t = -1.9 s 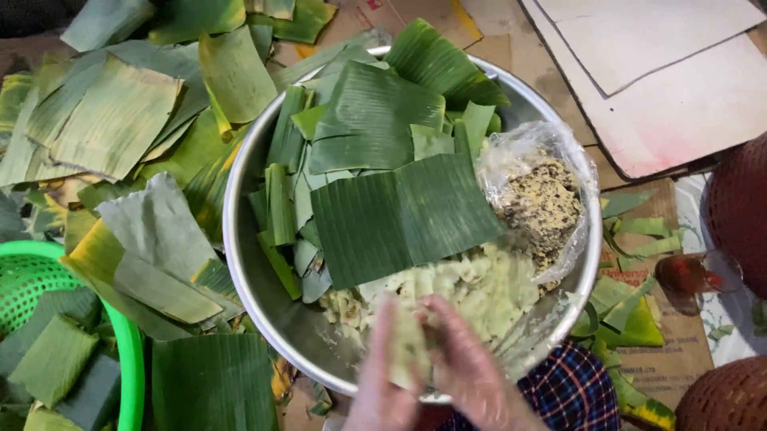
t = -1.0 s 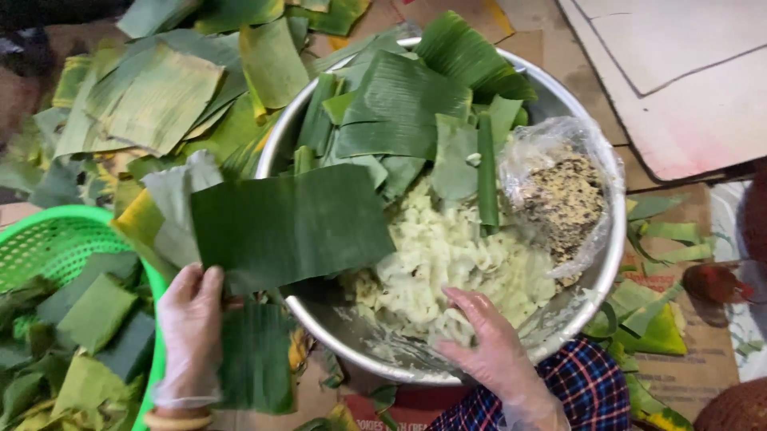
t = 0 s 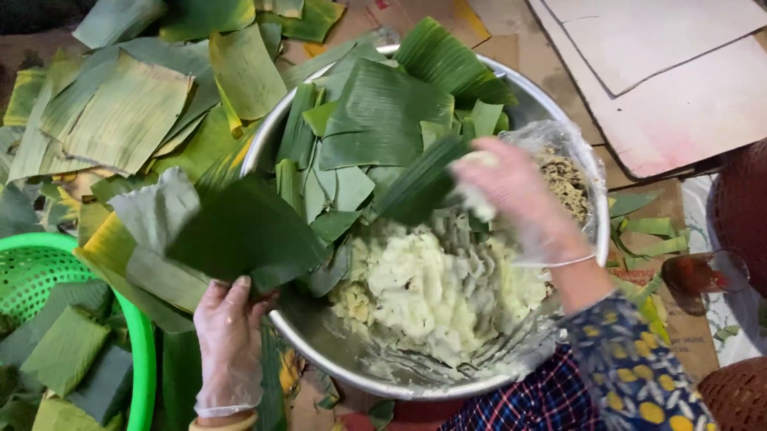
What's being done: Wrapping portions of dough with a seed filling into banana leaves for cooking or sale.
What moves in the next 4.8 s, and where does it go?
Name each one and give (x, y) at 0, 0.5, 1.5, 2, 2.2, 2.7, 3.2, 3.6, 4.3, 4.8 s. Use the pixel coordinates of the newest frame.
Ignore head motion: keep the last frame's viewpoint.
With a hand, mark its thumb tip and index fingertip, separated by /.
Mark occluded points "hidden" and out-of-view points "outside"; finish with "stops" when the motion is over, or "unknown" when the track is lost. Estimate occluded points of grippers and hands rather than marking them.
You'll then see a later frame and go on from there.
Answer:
broad dark green banana leaf piece: (246, 233) (295, 216) stops
small curled banana leaf piece: (419, 182) (393, 227) (348, 258) stops
pale green dough portion: (477, 182) (453, 288) (402, 313) (382, 324) (387, 310) (398, 305) (387, 304) (397, 305) (399, 307) (380, 311)
left hand: (246, 284)/(244, 285) (367, 300)/(328, 258) (356, 312)/(388, 287) (368, 296)/(393, 297) (382, 314)/(388, 287) (403, 296)/(404, 276) (361, 293)/(391, 273) (370, 289)/(392, 274) (369, 288)/(395, 273) (356, 298)/(384, 284)
right hand: (442, 181)/(443, 155) (440, 265)/(428, 214) (365, 326)/(362, 287) (529, 207)/(526, 191) (549, 207)/(534, 194) (569, 216)/(556, 208) (402, 317)/(380, 298) (440, 266)/(428, 259) (489, 237)/(478, 227) (381, 308)/(386, 312)

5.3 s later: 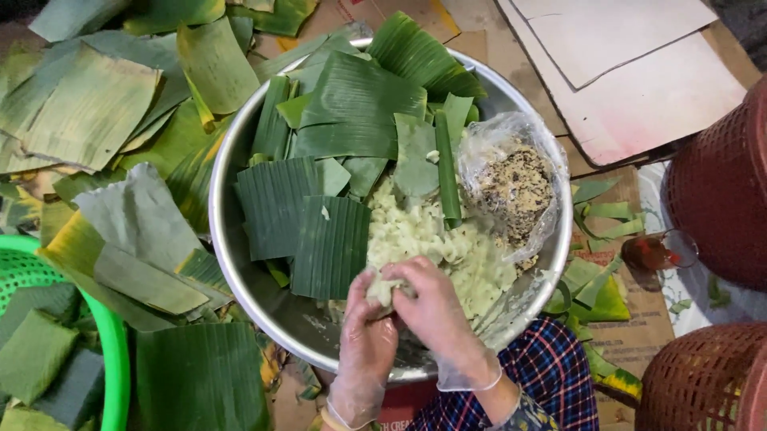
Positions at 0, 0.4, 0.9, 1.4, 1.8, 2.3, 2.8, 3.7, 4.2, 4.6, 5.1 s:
small curled banana leaf piece: (330, 247) (330, 247) (330, 247) (330, 247) (330, 247) (376, 240) (345, 291) (354, 291) (356, 300) (364, 299) (373, 301)
pale green dough portion: (386, 289) (376, 289) (362, 301) (396, 311) (424, 320) (403, 302) (354, 310) (364, 304) (355, 297) (367, 301) (364, 303)
left hand: (377, 301)/(372, 272) (363, 289)/(377, 270) (361, 295)/(355, 256) (392, 323)/(394, 254) (320, 267)/(314, 251) (383, 234)/(361, 225) (313, 307)/(344, 287) (348, 292)/(359, 284) (345, 286)/(360, 287) (371, 305)/(348, 277) (348, 286)/(371, 301)
right hand: (394, 297)/(384, 277) (372, 305)/(364, 295) (422, 322)/(416, 322) (399, 330)/(403, 277) (432, 320)/(418, 283) (405, 300)/(399, 266) (356, 322)/(352, 277) (376, 331)/(360, 292) (373, 329)/(364, 319) (383, 312)/(378, 273) (383, 323)/(401, 273)

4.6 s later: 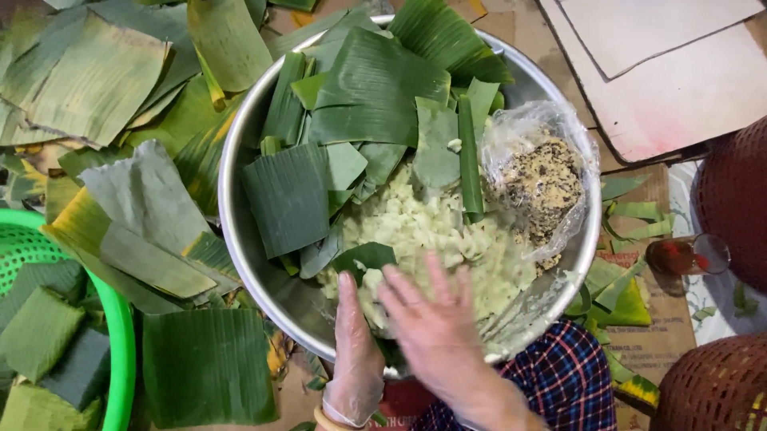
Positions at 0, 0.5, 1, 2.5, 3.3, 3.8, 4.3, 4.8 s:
small curled banana leaf piece: (369, 297) (384, 297) (390, 296) (394, 286) (372, 344) (381, 394) hidden hidden
left hand: (377, 304)/(353, 274) (353, 283)/(376, 298) (338, 285)/(376, 277) (364, 296)/(365, 266) (352, 314)/(367, 322) outside/(273, 383) unknown
right hand: (389, 311)/(385, 270) (389, 322)/(409, 270) (408, 301)/(399, 275) (383, 334)/(368, 305) (369, 340)/(364, 324) (386, 389)/(386, 377) (390, 314)/(358, 251) (459, 310)/(445, 283)

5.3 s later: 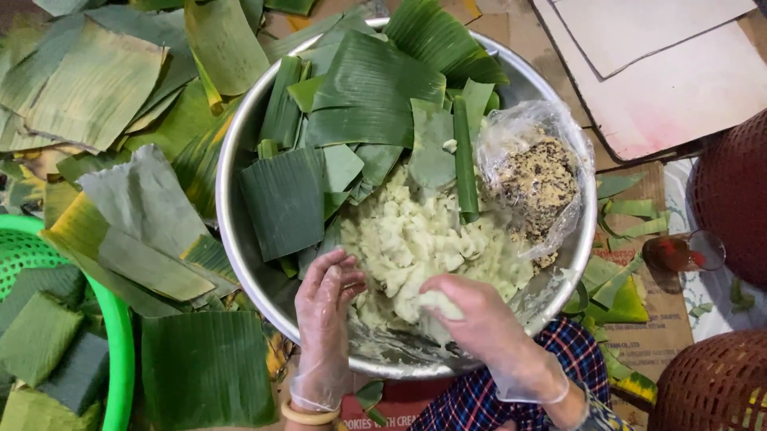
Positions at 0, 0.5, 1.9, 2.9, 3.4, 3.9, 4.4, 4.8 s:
pale green dough portion: (440, 308) (367, 291) (376, 295) (363, 290) (367, 293) (368, 282) (364, 287) (358, 286)
left hand: (341, 272)/(343, 252) (353, 281)/(367, 259) (354, 279)/(377, 250) (342, 271)/(354, 254) (348, 276)/(360, 258) (378, 288)/(359, 254) (357, 295)/(368, 249) (369, 286)/(358, 252)
right hand: (428, 312)/(420, 297) (384, 319)/(359, 272) (379, 313)/(370, 280) (537, 168)/(522, 162) (528, 174)/(505, 159) (522, 173)/(510, 175) (377, 288)/(366, 284) (373, 296)/(367, 271)

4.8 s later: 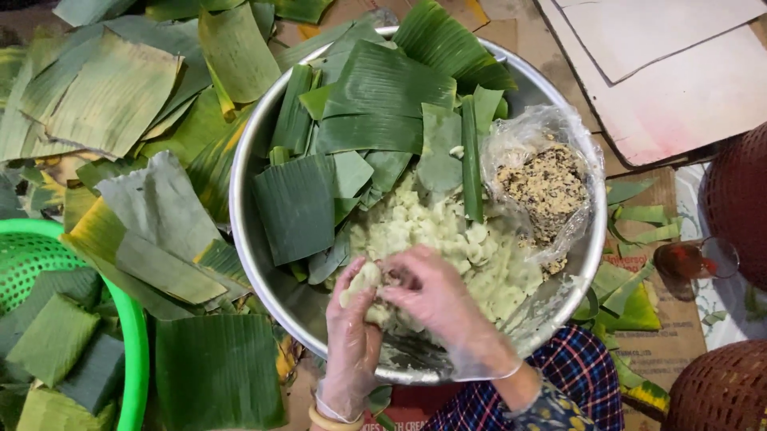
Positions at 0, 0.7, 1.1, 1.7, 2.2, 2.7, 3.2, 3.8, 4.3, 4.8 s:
broad dark green banana leaf piece: (295, 210) (295, 210) (295, 210) (295, 210) (295, 210) (367, 303) (363, 284) (366, 275) (375, 292) (376, 288)
pale green dough portion: (364, 289) (372, 303) (387, 303) (373, 312) (534, 377) (493, 370) (395, 305) hidden hidden hidden
left hand: (376, 289)/(364, 255) (372, 294)/(366, 274) (361, 295)/(383, 264) (372, 304)/(363, 273) (352, 250)/(309, 213) (321, 314)/(317, 324) (326, 303)/(359, 269) (309, 296)/(345, 275) (345, 297)/(365, 281) (345, 296)/(347, 283)
right hand: (379, 299)/(374, 274) (377, 309)/(373, 296) (389, 303)/(385, 296) (387, 314)/(385, 267) (538, 356)/(499, 338) (484, 369)/(468, 326) (385, 301)/(378, 268) (372, 331)/(364, 284) (361, 328)/(354, 282) (369, 336)/(358, 285)

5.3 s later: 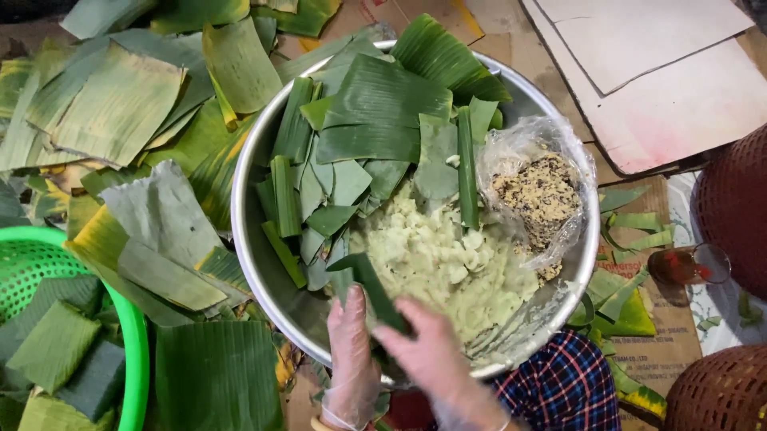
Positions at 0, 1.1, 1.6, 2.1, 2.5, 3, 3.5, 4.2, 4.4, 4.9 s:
broad dark green banana leaf piece: (369, 305) (372, 330) (319, 428) hidden hidden hidden hidden hidden hidden hidden
pale green dough portion: hidden hidden hidden hidden hidden hidden (398, 304) (362, 301) (371, 292) (359, 294)
left hand: (358, 290)/(367, 281) (353, 302)/(373, 306) (349, 375)/(307, 366) unknown
right hand: (379, 332)/(395, 299) (380, 327)/(373, 324) (393, 375)/(390, 342) (489, 341)/(499, 286) (386, 276)/(379, 283) (450, 343)/(424, 296) (398, 317)/(386, 268) (444, 314)/(445, 316) (439, 336)/(427, 337) (362, 284)/(365, 271)

